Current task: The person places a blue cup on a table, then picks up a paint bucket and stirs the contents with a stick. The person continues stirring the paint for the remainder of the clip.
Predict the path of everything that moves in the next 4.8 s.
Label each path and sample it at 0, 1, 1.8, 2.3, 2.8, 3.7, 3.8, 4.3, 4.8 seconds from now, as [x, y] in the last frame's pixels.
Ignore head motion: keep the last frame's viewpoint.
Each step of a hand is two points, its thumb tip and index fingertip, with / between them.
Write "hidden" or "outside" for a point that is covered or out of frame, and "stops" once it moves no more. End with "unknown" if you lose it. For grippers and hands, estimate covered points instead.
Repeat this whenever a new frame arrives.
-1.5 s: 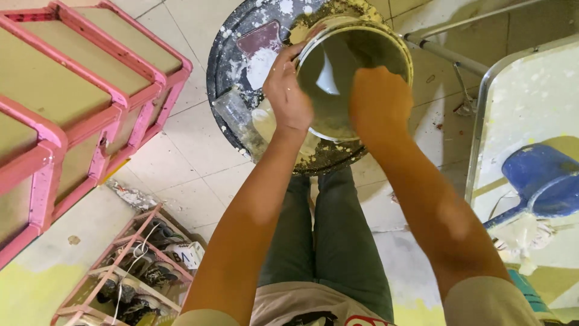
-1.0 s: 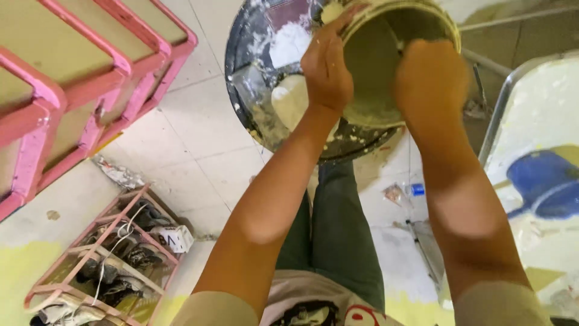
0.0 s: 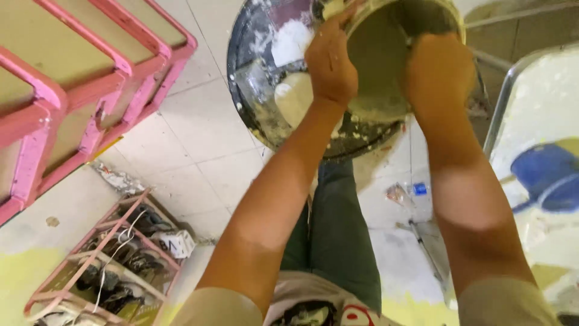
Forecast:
putty knife (stirring tool): [406, 40] [398, 45] [401, 54] [399, 37] [426, 41] [416, 45] [410, 47] [377, 75] [370, 72]
left hand: [337, 34]/[352, 12] [333, 40]/[347, 17] [337, 45]/[352, 25] [348, 24]/[352, 12] [353, 22]/[353, 8] [350, 21]/[359, 4] [349, 22]/[358, 5] [341, 28]/[354, 12] [330, 31]/[344, 13]
right hand: [413, 66]/[419, 63] [409, 60]/[411, 60] [418, 75]/[414, 67] [416, 56]/[410, 53] [425, 69]/[433, 66] [408, 78]/[413, 75] [398, 76]/[401, 74] [382, 100]/[384, 95] [385, 97]/[385, 93]

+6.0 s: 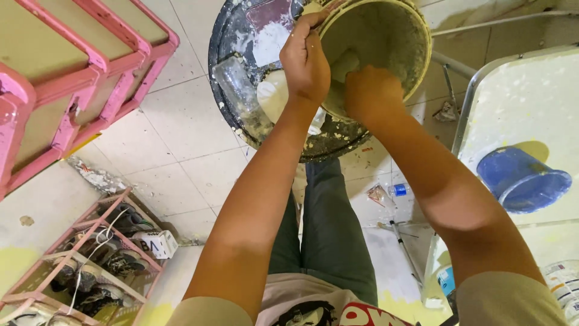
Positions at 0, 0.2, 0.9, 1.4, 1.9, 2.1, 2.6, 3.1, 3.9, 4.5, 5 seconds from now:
white paint bucket: [373, 59] [369, 62] [368, 60] [370, 61] [372, 60] [373, 63] [380, 71] [378, 64] [378, 65] [380, 68] [376, 65]
putty knife (stirring tool): [346, 68] [350, 55] [346, 70] [346, 70] [378, 42] [351, 63] [355, 63] [359, 63] hidden hidden [347, 60]
left hand: [310, 37]/[323, 20] [307, 36]/[320, 17] [307, 35]/[321, 15] [308, 36]/[321, 17] [308, 36]/[323, 15] [309, 34]/[320, 16] [318, 29]/[314, 50] [314, 26]/[320, 36] [313, 27]/[319, 28] [317, 28]/[325, 28] [312, 33]/[325, 24]
right hand: [358, 99]/[358, 93] [360, 74]/[358, 71] [356, 95]/[355, 92] [358, 98]/[358, 92] [369, 77]/[371, 74] [350, 82]/[351, 79] [372, 76]/[371, 72] [379, 86]/[379, 74] [364, 83]/[368, 77] [365, 69]/[370, 62] [368, 75]/[368, 73]

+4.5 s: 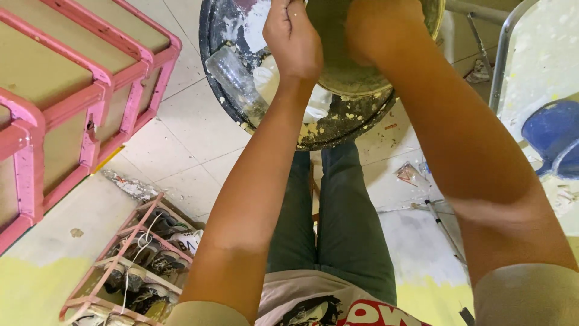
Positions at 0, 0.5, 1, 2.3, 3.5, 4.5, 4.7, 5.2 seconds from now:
white paint bucket: [373, 32] [367, 29] [360, 26] [370, 29] [363, 29] [360, 20] [360, 21] [365, 18]
left hand: outside [290, 5]/outside [286, 7]/outside outside/[299, 2] [291, 13]/outside [287, 9]/outside [289, 9]/outside [291, 6]/outside
right hand: [360, 37]/[366, 28] [363, 42]/[363, 41] [361, 60]/[367, 47] [348, 50]/[348, 42] [364, 53]/[365, 53] [348, 45]/[353, 50] [365, 55]/[369, 58] [363, 51]/[366, 56]

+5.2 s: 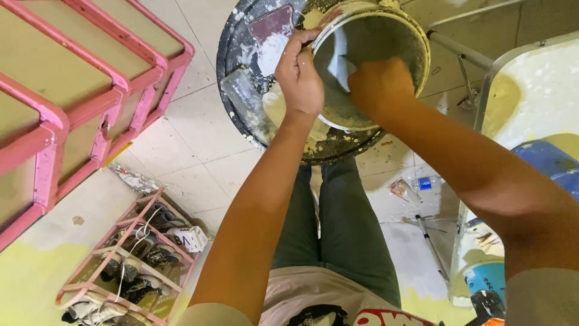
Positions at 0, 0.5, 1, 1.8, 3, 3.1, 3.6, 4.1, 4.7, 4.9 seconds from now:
putty knife (stirring tool): [344, 71] [343, 72] [345, 72] [345, 69] [357, 73] [355, 77] [360, 77] [354, 66] [350, 58] [352, 71]
right hand: [366, 90]/[368, 94] [361, 96]/[362, 96] [364, 87]/[367, 93] [359, 79]/[362, 82] [366, 89]/[368, 90] [368, 86]/[369, 83] [371, 87]/[370, 81] [363, 87]/[364, 89] [355, 80]/[362, 76] [356, 92]/[358, 93]

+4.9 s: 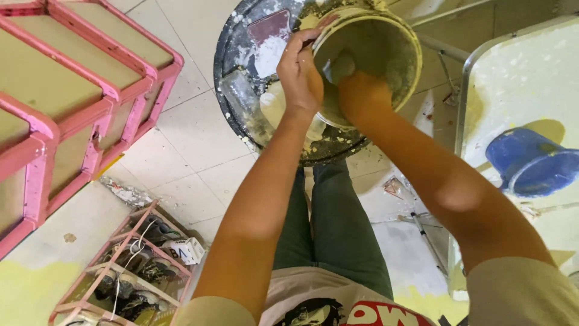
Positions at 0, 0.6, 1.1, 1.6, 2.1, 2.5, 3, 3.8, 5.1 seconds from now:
putty knife (stirring tool): [343, 69] [344, 71] [342, 62] [342, 61] [340, 59] [337, 71] [331, 77] [334, 68] [336, 72]
left hand: [306, 49]/[319, 34] [308, 46]/[321, 31] [308, 43]/[322, 28] [307, 45]/[323, 31] [303, 48]/[320, 33] [306, 51]/[320, 35] [311, 43]/[314, 32] [306, 34]/[318, 26] [309, 39]/[312, 29]
right hand: [348, 89]/[350, 90] [343, 83]/[348, 74] [350, 85]/[349, 82] [349, 88]/[347, 86] [348, 82]/[348, 83] [348, 105]/[346, 93] [344, 91]/[347, 86] [344, 91]/[345, 90] [350, 92]/[345, 89]

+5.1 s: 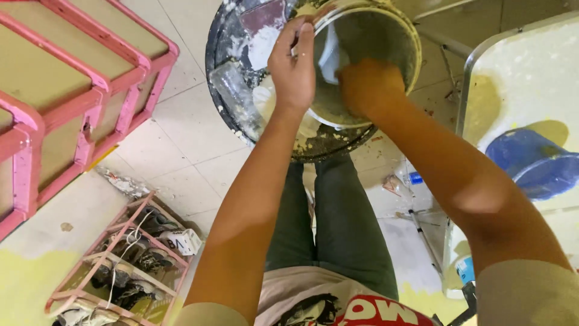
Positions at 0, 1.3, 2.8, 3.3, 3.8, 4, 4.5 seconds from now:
white paint bucket: [361, 63] [381, 67] [356, 50] [356, 51] [350, 47] stops
putty knife (stirring tool): [335, 65] [377, 41] [361, 42] [363, 49] [369, 28] [377, 26] [366, 30]
left hand: [306, 31]/[309, 21] [332, 47]/[335, 25] [309, 39]/[315, 8] [314, 40]/[324, 10] stops
right hand: [350, 86]/[344, 83] [393, 84]/[412, 31] [350, 75]/[360, 68] [366, 68]/[374, 64] [365, 79]/[373, 77] [385, 53]/[389, 48] [349, 90]/[367, 81]

